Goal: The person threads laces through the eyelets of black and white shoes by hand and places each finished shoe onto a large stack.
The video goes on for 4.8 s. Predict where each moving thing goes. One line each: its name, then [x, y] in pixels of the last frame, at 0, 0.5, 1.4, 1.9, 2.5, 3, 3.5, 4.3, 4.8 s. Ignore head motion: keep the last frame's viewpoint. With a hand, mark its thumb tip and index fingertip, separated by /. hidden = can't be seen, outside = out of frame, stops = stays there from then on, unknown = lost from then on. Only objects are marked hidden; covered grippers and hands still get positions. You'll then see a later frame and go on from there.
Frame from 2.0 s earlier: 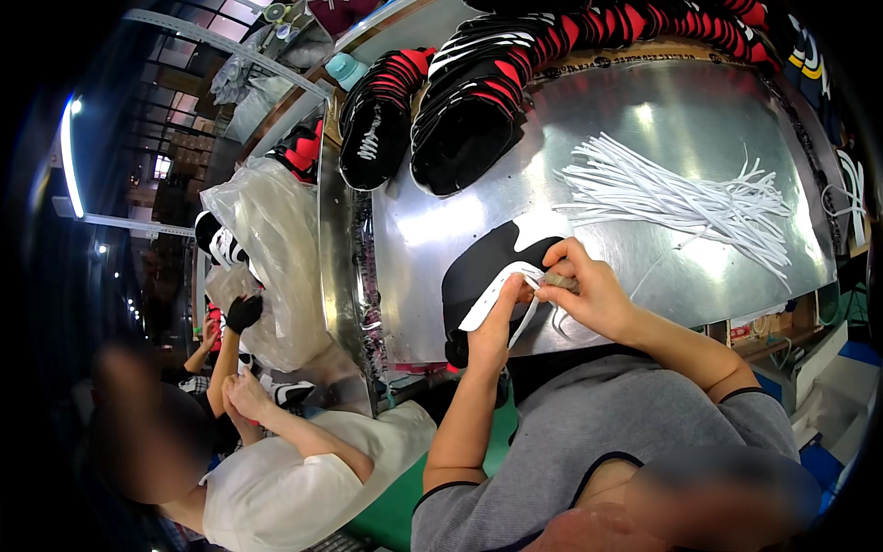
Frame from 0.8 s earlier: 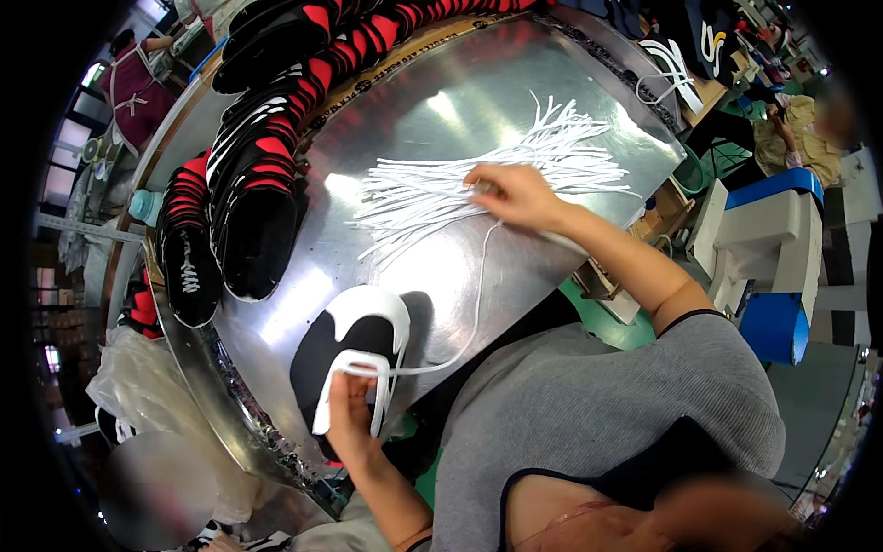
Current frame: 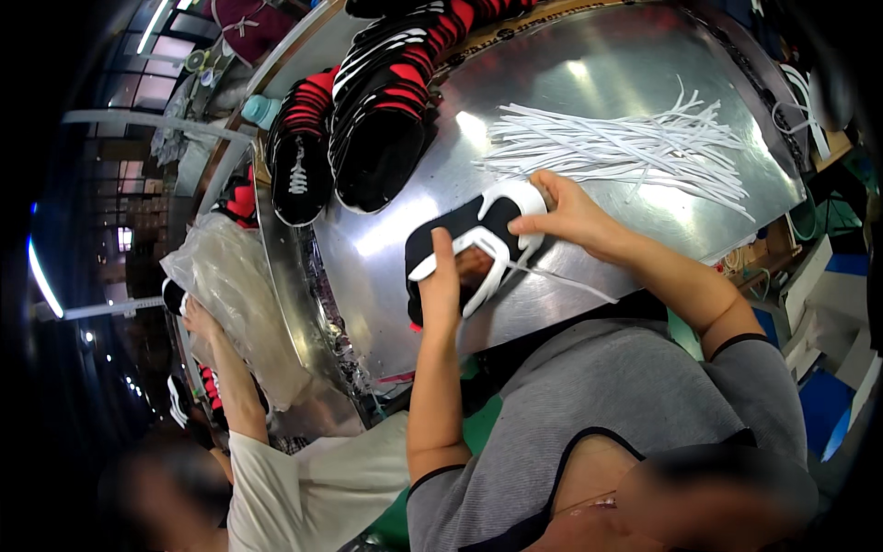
black and white shoe upper: [472, 248] [447, 240] [458, 267] [457, 264] [459, 264] [461, 263] [466, 267] [469, 263] [481, 258]
white shoelace: [545, 273] [508, 254] [484, 254] [483, 241] [491, 246] [492, 249] [493, 256] [525, 284] [516, 278]
small lacing awl: hidden [526, 224] [505, 227] [500, 222] [504, 262] [506, 263] [520, 243] [545, 208] [551, 208]
left hand: [437, 229]/[472, 244] [474, 270]/[468, 260] [466, 288]/[460, 268] [484, 256]/[477, 261] [484, 258]/[476, 265] [486, 265]/[480, 266] [493, 279]/[487, 263] [492, 284]/[494, 281] [477, 263]/[476, 257]
right hand: [515, 227]/[515, 196] [508, 239]/[513, 226] [486, 246]/[486, 240] [484, 228]/[488, 217] [511, 267]/[517, 261] [511, 266]/[519, 263] [512, 265]/[515, 257] [519, 224]/[528, 195] [530, 213]/[541, 201]

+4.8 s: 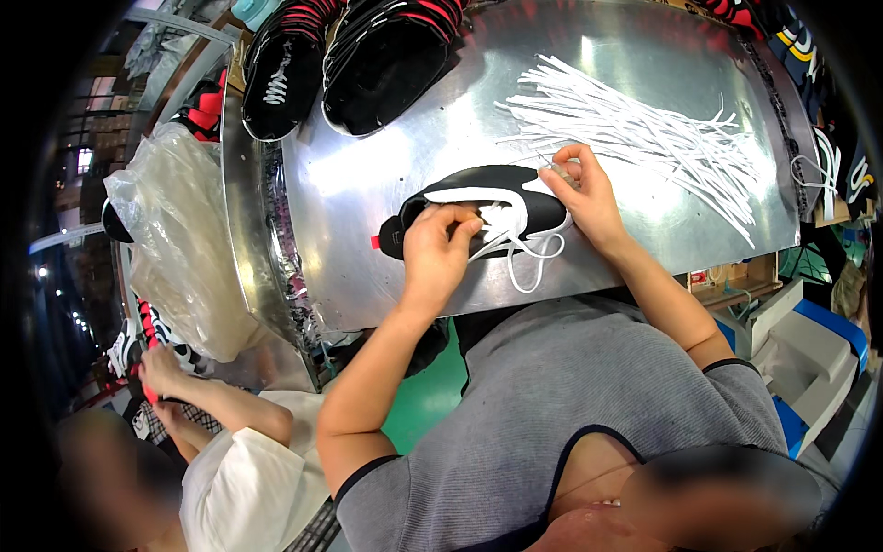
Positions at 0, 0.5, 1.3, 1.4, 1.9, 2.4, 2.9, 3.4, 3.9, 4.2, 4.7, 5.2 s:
black and white shoe upper: [483, 211] [498, 201] [513, 189] [502, 187] [480, 218] [476, 225] [467, 219] [461, 207] [456, 216] [473, 207] [435, 211] [452, 208]
white shoelace: [516, 241] [497, 230] [521, 192] [531, 192] [527, 211] [519, 241] [513, 234] [502, 218] [485, 231] [436, 242] [467, 218] [481, 215]
small lacing awl: [566, 174] [582, 177] [598, 170] [559, 178] [545, 176] [526, 214] hidden hidden hidden hidden hidden [498, 228]
left hand: [474, 216]/[473, 209] [416, 203]/[412, 197] [449, 167]/[447, 163] [515, 178]/[514, 173] [492, 198]/[500, 216] [498, 220]/[495, 213] [497, 222]/[500, 221] [482, 204]/[486, 207] [493, 238]/[488, 239] [415, 235]/[410, 239] [469, 229]/[457, 230] [472, 236]/[455, 229]
right hand: [542, 173]/[554, 163] [547, 192]/[567, 173] [569, 175]/[570, 158] [534, 185]/[527, 168] [524, 188]/[520, 160] [517, 223]/[521, 194] [524, 215]/[525, 201] [500, 163]/[493, 157] [497, 168]/[490, 159] [497, 155]/[493, 145] [493, 146]/[482, 139] [505, 235]/[506, 222]

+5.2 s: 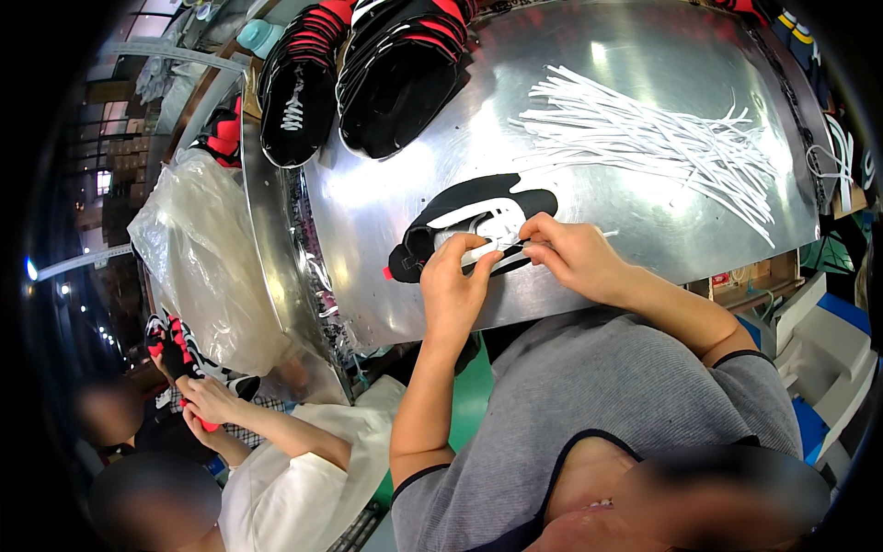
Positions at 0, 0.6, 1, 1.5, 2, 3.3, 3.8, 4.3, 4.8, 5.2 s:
black and white shoe upper: [476, 226] [470, 227] [477, 229] [496, 238] [473, 252] [483, 224] [506, 223] [489, 227] [477, 215] [469, 219]
white shoelace: [505, 232] [496, 229] [514, 231] [516, 245] [505, 255] hidden hidden [513, 228] [500, 206] [504, 205]
small lacing awl: [521, 244] [533, 233] [542, 224] [538, 147] [503, 221] hidden hidden hidden hidden hidden
left hand: [497, 253]/[480, 247] [500, 261]/[490, 250] [498, 263]/[490, 261] [507, 277]/[495, 266] [492, 245]/[464, 232] [480, 233]/[469, 203] [504, 227]/[487, 201] [508, 245]/[489, 226] [502, 223]/[486, 212] [517, 243]/[510, 228]
right hand: [528, 251]/[529, 238] [512, 251]/[520, 239] [535, 241]/[532, 222] [498, 176]/[488, 163] [493, 231]/[488, 213] [507, 212]/[506, 206] [558, 201]/[559, 180] [539, 274]/[544, 266] [530, 222]/[535, 235] [524, 215]/[537, 224]

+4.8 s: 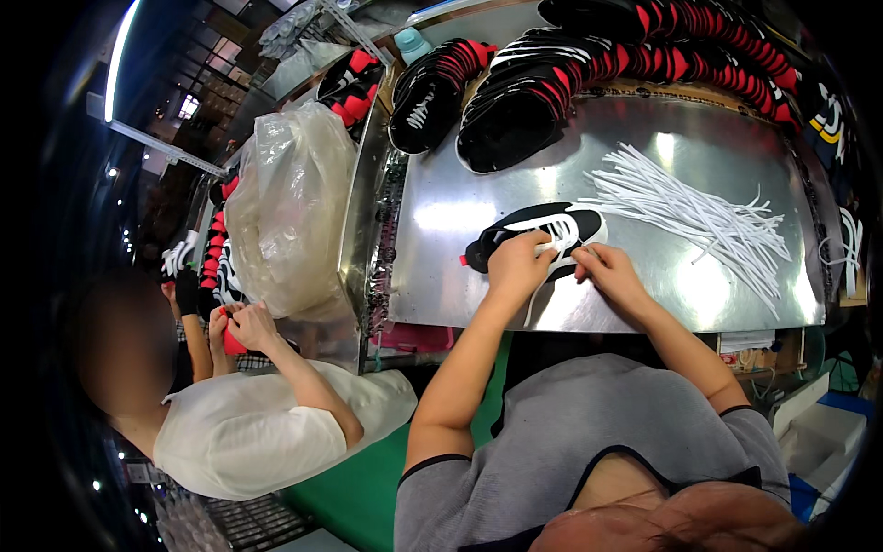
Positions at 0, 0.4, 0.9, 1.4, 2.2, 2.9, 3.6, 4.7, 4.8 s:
black and white shoe upper: [538, 240] [535, 232] [516, 223] [527, 248] [528, 245] [528, 244] [525, 249] stops
white shoelace: [557, 237] [562, 233] [549, 236] [549, 242] [553, 240] [558, 232] [549, 242] [565, 284] [564, 285]
small lacing awl: hidden hidden hidden [569, 241] [564, 267] hidden hidden [556, 249] [556, 247]
left hand: [555, 252]/[544, 242] [564, 263]/[563, 249] [531, 245]/[531, 233] [546, 267]/[537, 252] [552, 263]/[537, 258] [557, 254]/[545, 250] [554, 264]/[545, 260] [556, 282]/[553, 276] [556, 283]/[553, 277]
right hand: [577, 255]/[578, 269] [575, 247]/[582, 258] [570, 301]/[570, 303] [558, 243]/[560, 236] [572, 269]/[576, 267] [581, 256]/[581, 260] [554, 262]/[563, 260] [558, 257]/[552, 245] [558, 251]/[551, 238]

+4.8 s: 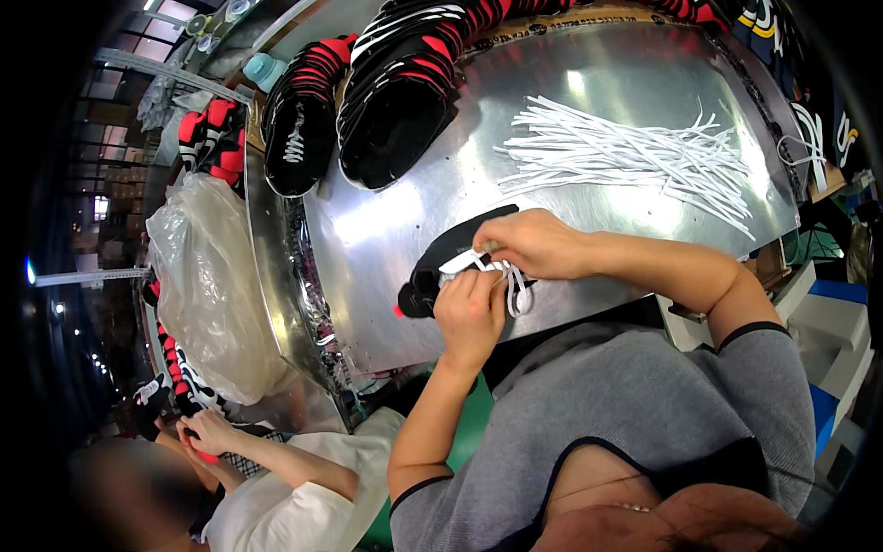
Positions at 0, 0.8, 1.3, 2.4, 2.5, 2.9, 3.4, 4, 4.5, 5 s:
black and white shoe upper: [462, 259] [465, 263] [492, 262] [484, 266] [481, 265] [480, 265] [471, 257] [474, 254] [479, 248] [478, 248]
white shoelace: [513, 284] [511, 283] [533, 249] [521, 265] [519, 265] [518, 272] [502, 254] [492, 254] [498, 243] [494, 243]
small lacing awl: [490, 247] [494, 246] [635, 17] hidden hidden hidden [513, 228] [498, 250] [513, 278] [510, 287]
left hand: [503, 282]/[498, 279] [499, 280]/[496, 275] [513, 291]/[506, 281] [497, 262]/[472, 243] [496, 263]/[471, 243] [497, 267]/[477, 241] [483, 252]/[462, 232] [485, 252]/[467, 228] [469, 253]/[459, 233] [486, 282]/[469, 264]
right hand: [493, 251]/[481, 239] [504, 260]/[490, 253] [582, 60]/[574, 51] [521, 251]/[523, 242] [520, 253]/[524, 244] [512, 262]/[510, 248] [507, 235]/[503, 223] [501, 250]/[490, 244] [509, 281]/[498, 275] [505, 290]/[492, 275]

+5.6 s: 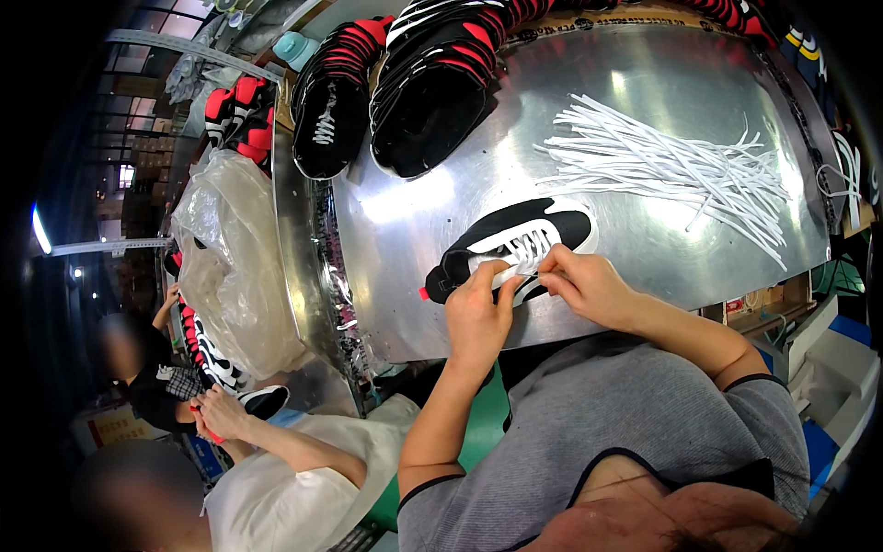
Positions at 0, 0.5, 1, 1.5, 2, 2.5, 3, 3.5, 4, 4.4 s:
black and white shoe upper: [508, 250] [506, 243] [533, 250] [541, 262] [416, 265] [316, 136] [335, 135] stops
white shoelace: [528, 248] [525, 236] [562, 241] [567, 256] [385, 159] [314, 131] [333, 128] [333, 128] [333, 128] hidden
small lacing awl: hidden hidden hidden [568, 207] [592, 161] hidden hidden hidden hidden hidden
black and white shoe upper: [426, 126] [426, 126] [426, 126] [426, 126] [426, 126] [426, 126] [429, 120] [491, 300] [568, 297] [521, 282]
white shoelace: hidden hidden hidden hidden hidden hidden [656, 159] [650, 107] [828, 387] [691, 246]
left hand: [518, 280]/[504, 268] [516, 283]/[510, 267] [523, 287]/[521, 265] [499, 317]/[483, 302] [414, 262]/[397, 226] [352, 111]/[350, 106] [391, 164]/[385, 166] [487, 262]/[462, 246] [545, 292]/[540, 267] [495, 277]/[486, 274]
right hand: [545, 280]/[550, 272] [537, 273]/[543, 274] [563, 243]/[562, 233] [549, 216]/[544, 197] [570, 163]/[574, 157] [617, 116]/[619, 110] [596, 106]/[598, 103] [587, 38]/[580, 32] unknown

